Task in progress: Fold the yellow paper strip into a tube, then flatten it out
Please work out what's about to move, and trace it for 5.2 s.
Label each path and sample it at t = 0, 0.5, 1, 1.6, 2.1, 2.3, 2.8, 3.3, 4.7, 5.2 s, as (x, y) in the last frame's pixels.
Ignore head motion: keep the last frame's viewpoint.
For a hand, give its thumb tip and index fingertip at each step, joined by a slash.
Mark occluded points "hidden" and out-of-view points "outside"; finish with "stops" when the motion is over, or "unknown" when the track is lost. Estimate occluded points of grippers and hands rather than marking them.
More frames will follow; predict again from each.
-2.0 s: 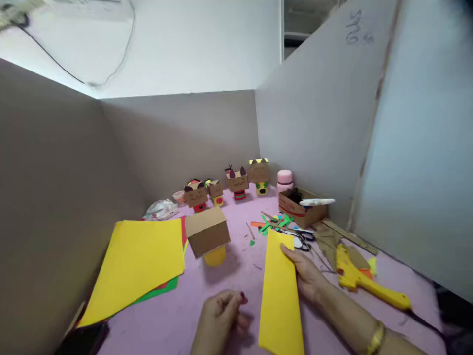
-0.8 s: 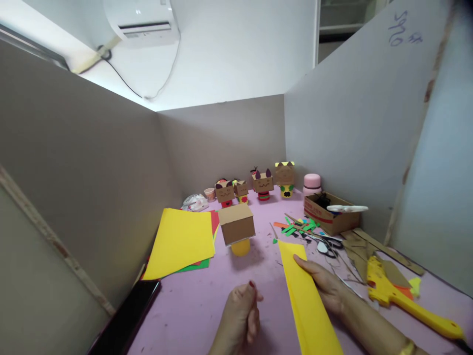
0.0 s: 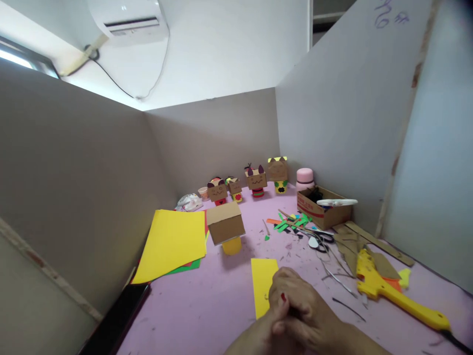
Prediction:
yellow paper strip: (264, 291) (264, 291) (267, 309) (254, 309) (248, 320) (251, 321) (247, 333) (192, 348) (257, 330) (254, 329)
left hand: (283, 290)/(310, 304) (244, 271)/(249, 267) (266, 298)/(252, 280) (253, 281)/(256, 279) (248, 268)/(247, 270) (260, 272)/(252, 286) (238, 259)/(228, 273) (192, 247)/(186, 262) unknown
right hand: (278, 334)/(276, 319) (287, 254)/(280, 243) (276, 286)/(271, 261) (263, 290)/(269, 300) (257, 301)/(268, 316) (258, 295)/(268, 311) (260, 322)/(274, 339) (264, 327)/(263, 343) (266, 309)/(254, 292) (263, 321)/(250, 305)

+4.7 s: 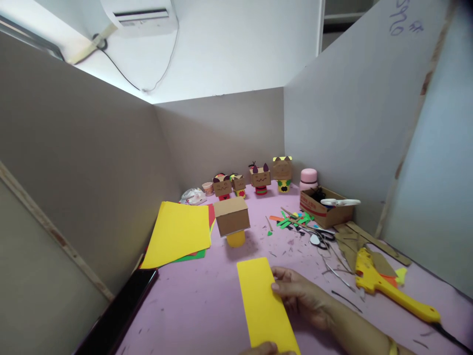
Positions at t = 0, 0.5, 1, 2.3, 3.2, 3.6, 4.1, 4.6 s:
yellow paper strip: (265, 309) (263, 307) (259, 315) (255, 323) (257, 297) (256, 305) (259, 293) (261, 290)
right hand: (271, 294)/(258, 280) (269, 303)/(255, 291) (266, 301)/(252, 296) (276, 307)/(255, 304) (267, 288)/(269, 302) (268, 295)/(272, 308) (271, 282)/(273, 294) (271, 278)/(275, 295)

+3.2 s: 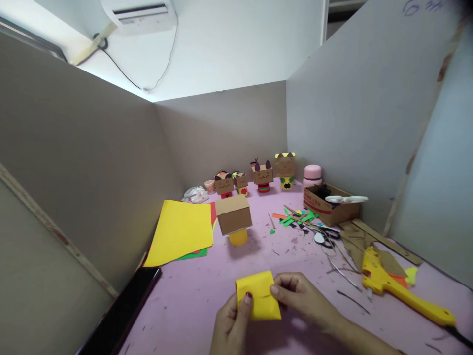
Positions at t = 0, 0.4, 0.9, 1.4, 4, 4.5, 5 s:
yellow paper strip: (259, 297) (258, 305) (261, 293) (263, 290) (264, 281) (262, 285) (262, 287)
left hand: (254, 293)/(264, 289) (260, 299)/(269, 295) (279, 316)/(284, 300) (254, 288)/(261, 283) unknown
right hand: (270, 288)/(272, 301) (270, 295)/(274, 308) (273, 282)/(276, 293) (274, 278)/(278, 294) (276, 276)/(277, 295) (272, 284)/(274, 298) (271, 281)/(276, 296)

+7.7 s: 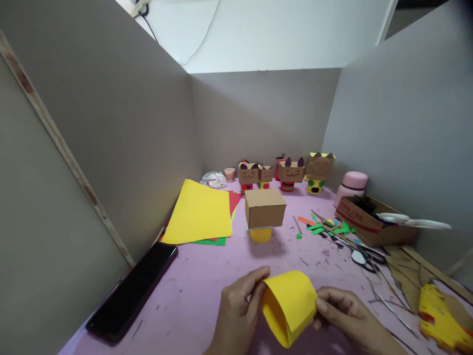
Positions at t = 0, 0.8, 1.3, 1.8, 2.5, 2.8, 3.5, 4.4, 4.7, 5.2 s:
yellow paper strip: (290, 306) (290, 291) (294, 278) (299, 278) (307, 326) (300, 325) (296, 293) (299, 281) (300, 281) (303, 283)
left hand: (261, 284)/(268, 272) (294, 325)/(292, 312) unknown
right hand: (314, 299)/(311, 314) (313, 298)/(309, 313) (322, 299)/(315, 314) (342, 315)/(311, 299) (342, 346)/(325, 346) (326, 321)/(320, 326) (320, 286)/(316, 304) (330, 273)/(312, 293) (323, 281)/(315, 294) (326, 282)/(318, 295)

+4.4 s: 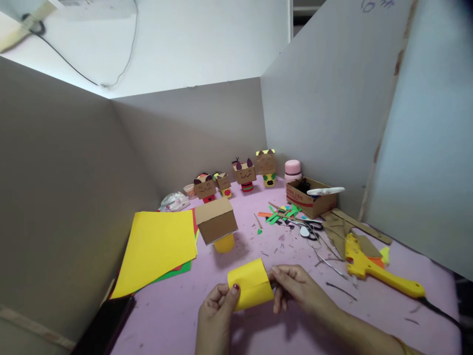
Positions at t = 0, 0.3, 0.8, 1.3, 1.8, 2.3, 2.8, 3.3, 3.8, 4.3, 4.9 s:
yellow paper strip: (251, 285) (254, 284) (256, 285) (256, 287) (253, 293) (246, 294) (251, 288) (253, 289) (252, 287) (250, 295) (245, 295)
left hand: (239, 286)/(238, 295) (242, 286)/(240, 295) (237, 284)/(237, 301) (236, 286)/(235, 304) (237, 285)/(241, 303) (239, 288)/(244, 298) (240, 286)/(243, 291) (241, 287)/(245, 293) (245, 289)/(246, 301) (243, 289)/(246, 303) (237, 286)/(240, 297)
right hand: (269, 267)/(264, 290) (266, 277)/(267, 290) (266, 278)/(269, 291) (267, 277)/(270, 292) (267, 280)/(271, 293) (266, 279)/(268, 292) (267, 269)/(268, 293) (266, 277)/(267, 289) (268, 275)/(270, 288) (268, 271)/(270, 287) (265, 298)/(261, 292)

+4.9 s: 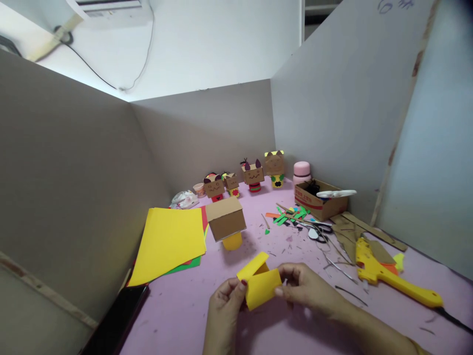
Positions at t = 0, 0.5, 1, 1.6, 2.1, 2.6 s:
yellow paper strip: (259, 282) hidden hidden outside outside outside
left hand: (246, 280)/(248, 291) (255, 303)/(253, 299) (260, 318)/(257, 332) (277, 335)/(271, 296) (289, 341)/(281, 300) (285, 334)/(279, 295)
right hand: (273, 293)/(269, 288) (278, 292)/(276, 297) outside outside outside outside

